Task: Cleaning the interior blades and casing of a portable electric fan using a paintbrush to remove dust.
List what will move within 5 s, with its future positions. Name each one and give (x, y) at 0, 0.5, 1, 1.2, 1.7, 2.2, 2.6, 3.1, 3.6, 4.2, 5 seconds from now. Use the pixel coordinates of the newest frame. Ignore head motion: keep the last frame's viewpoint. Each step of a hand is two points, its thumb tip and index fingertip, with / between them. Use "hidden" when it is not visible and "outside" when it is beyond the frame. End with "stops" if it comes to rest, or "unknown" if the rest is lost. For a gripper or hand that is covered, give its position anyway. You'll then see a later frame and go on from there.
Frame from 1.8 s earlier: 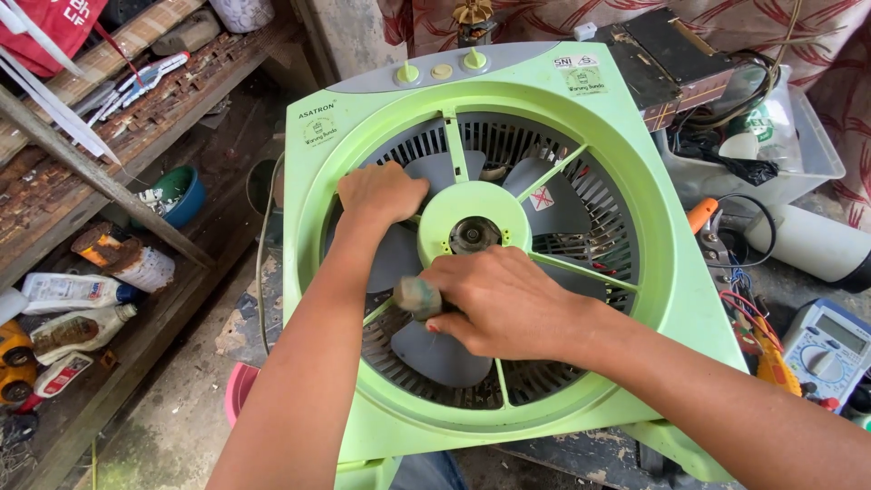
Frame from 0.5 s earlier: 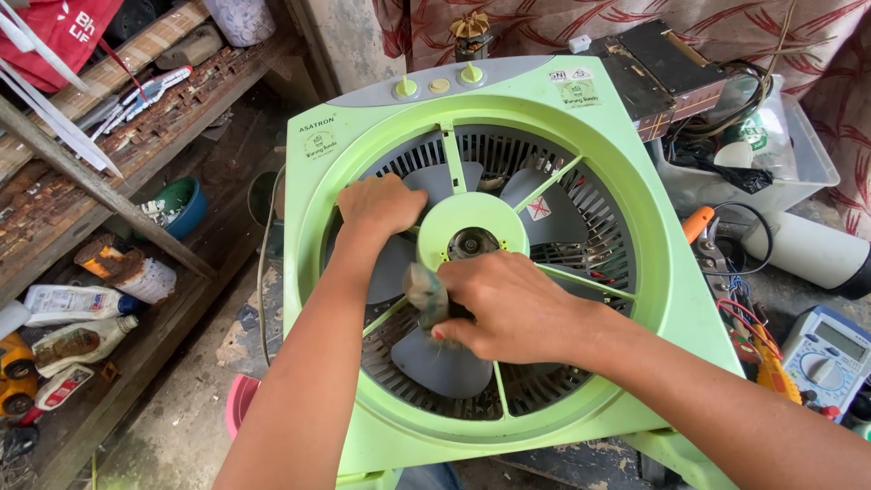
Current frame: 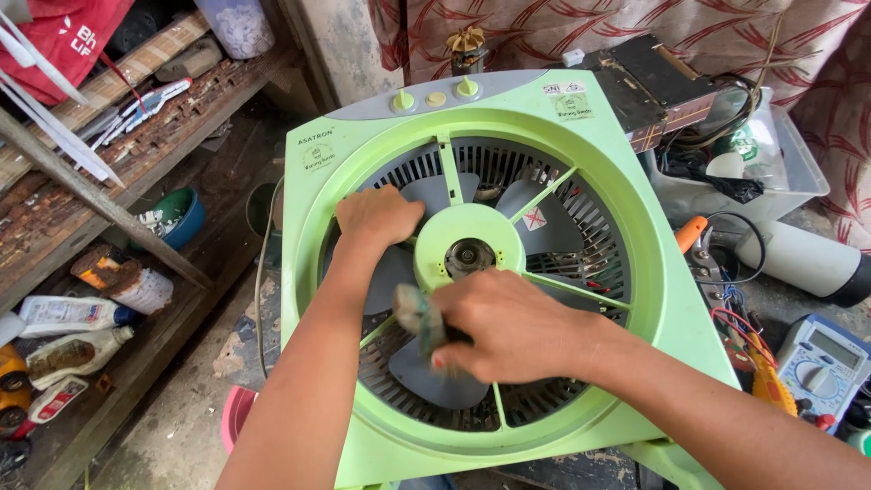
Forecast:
paintbrush with dark green handle: (423, 321) (423, 357) (414, 354) (425, 319) (424, 340) (417, 354) (416, 359) (413, 358) (421, 338) (428, 309) (428, 307)
right hand: (439, 362)/(462, 349) (443, 389)/(478, 361) (449, 386)/(472, 361) (444, 353)/(467, 332) (454, 374)/(468, 352) (446, 382)/(476, 364) (459, 390)/(476, 365) (452, 387)/(471, 365) (439, 374)/(473, 357) (441, 345)/(468, 326) (437, 348)/(461, 328)

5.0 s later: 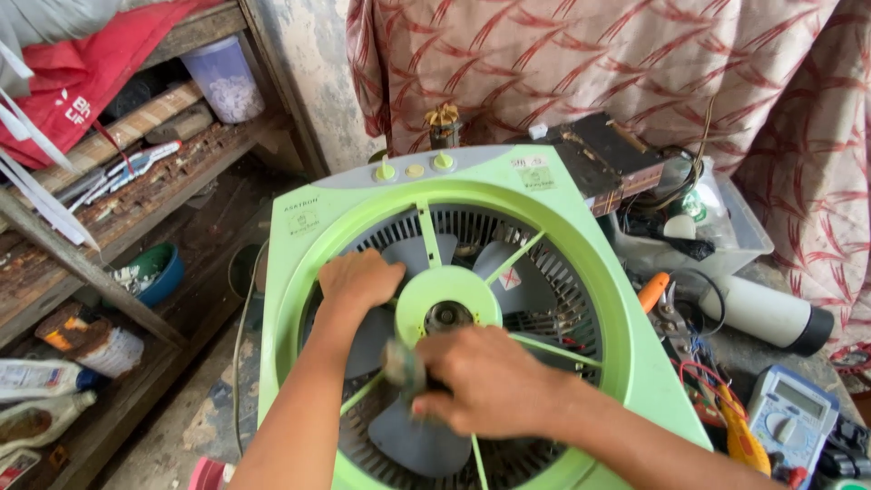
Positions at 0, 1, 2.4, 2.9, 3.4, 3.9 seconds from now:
paintbrush with dark green handle: (407, 370) (414, 391) (401, 424) (410, 399) (409, 362) (411, 359)
right hand: (416, 412)/(440, 391) (410, 435)/(445, 420) (419, 466)/(456, 441) (411, 439)/(450, 425) (417, 406)/(434, 387) (417, 395)/(434, 380)

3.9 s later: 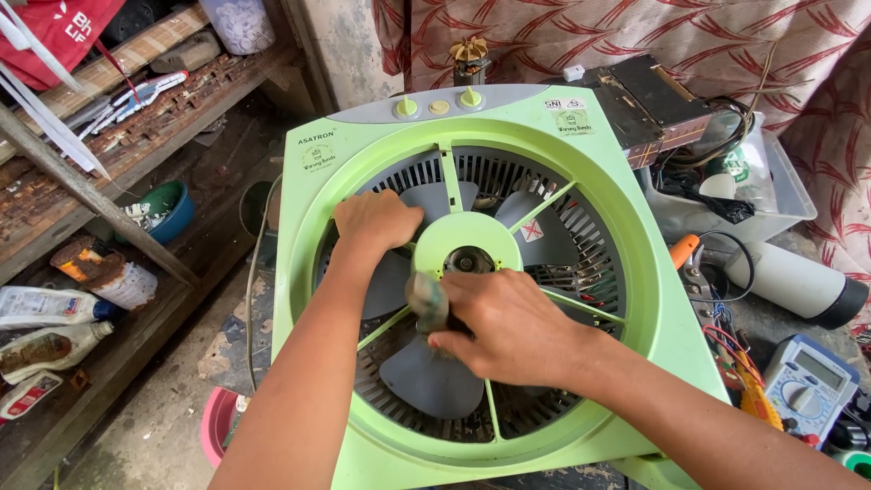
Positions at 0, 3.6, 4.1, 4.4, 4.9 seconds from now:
paintbrush with dark green handle: (430, 302) (419, 332) (416, 330) (421, 322) (420, 332)
right hand: (434, 338)/(453, 324) (434, 361)/(452, 341) (445, 361)/(465, 341) (438, 362)/(460, 343) (445, 362)/(467, 343)

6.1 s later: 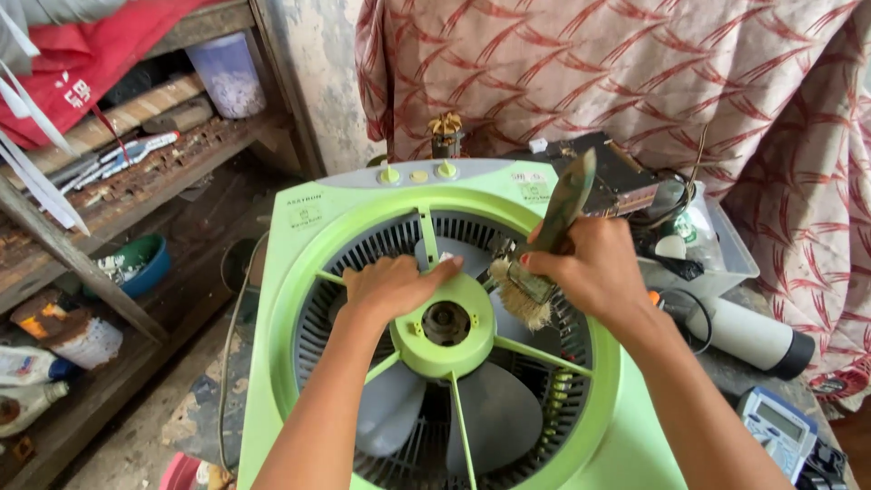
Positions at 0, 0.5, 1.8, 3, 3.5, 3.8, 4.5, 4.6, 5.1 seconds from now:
paintbrush with dark green handle: (548, 245) (552, 244) (535, 283) (549, 257) (541, 265) (591, 231) (490, 282) (484, 293) (483, 290)
left hand: (461, 253)/(415, 284) (470, 252)/(422, 276) (461, 244)/(409, 231) (459, 252)/(413, 240) (455, 252)/(413, 237) (453, 254)/(415, 239) (436, 247)/(415, 248) stops
right hand: (527, 262)/(532, 251) (520, 274)/(555, 276) (518, 310)/(554, 297) (519, 289)/(559, 289) (518, 285)/(553, 288) (539, 246)/(546, 224) (460, 299)/(465, 279) (454, 316)/(458, 293) (459, 307)/(455, 286)

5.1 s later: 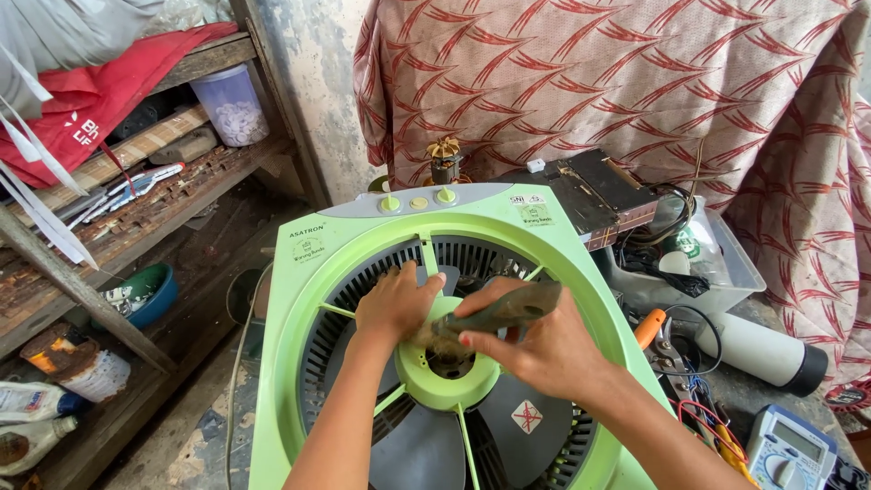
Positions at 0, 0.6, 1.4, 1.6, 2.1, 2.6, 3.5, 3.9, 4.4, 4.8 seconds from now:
paintbrush with dark green handle: (483, 320) (489, 326) (537, 275) (552, 265) (541, 280) (604, 251) (633, 315) (652, 276) (695, 205) (699, 209)
green box fan: (449, 355) (449, 355) (449, 355) (449, 355) (449, 355) (449, 355) (446, 353) (448, 329) (458, 286) (457, 280)
grey fan blade rotor: (449, 355) (449, 359) (450, 351) (451, 354) (452, 351) (455, 296) stops
left hand: (439, 273)/(415, 270) (440, 275)/(414, 272) (441, 275)/(416, 271) (440, 275)/(416, 272) (440, 276)/(415, 271) (428, 281)/(408, 270) (318, 316)/(293, 306) (290, 281)/(256, 274) (281, 237)/(250, 236) (286, 227)/(260, 210)
right hand: (460, 337)/(455, 316) (464, 343)/(453, 320) (514, 290)/(512, 268) (513, 290)/(510, 266) (518, 295)/(510, 275) (578, 254)/(577, 239) (578, 314)/(609, 297) (592, 286)/(625, 275) (637, 217)/(706, 214) (640, 217)/(702, 218)

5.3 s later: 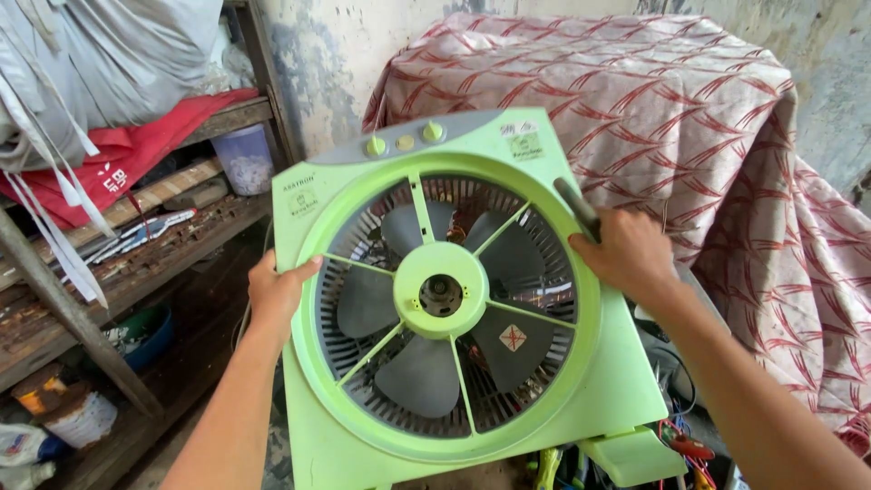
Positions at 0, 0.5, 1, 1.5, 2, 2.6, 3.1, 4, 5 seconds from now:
paintbrush with dark green handle: (593, 229) (572, 230) (526, 260) (501, 206) (528, 286) (498, 298) (475, 302) (442, 340) (541, 253)
grey fan blade rotor: (441, 295) (441, 295) (441, 295) (423, 287) (432, 278) (439, 291) (438, 286) (437, 289) (448, 291)
left hand: (324, 259)/(304, 256) (354, 276)/(305, 250) (408, 295)/(382, 267) (408, 267)/(369, 278) (388, 268)/(365, 288) (389, 312)/(357, 323) (382, 331)/(387, 351) (384, 336)/(393, 354) (461, 406)/(411, 345)
right hand: (565, 245)/(587, 237) (561, 239)/(577, 238) (546, 188)/(506, 227) (516, 172)/(506, 190) (520, 263)/(517, 258) (476, 303)/(489, 300) (481, 289)/(473, 282) (432, 336)/(433, 335) (562, 208)/(567, 214)

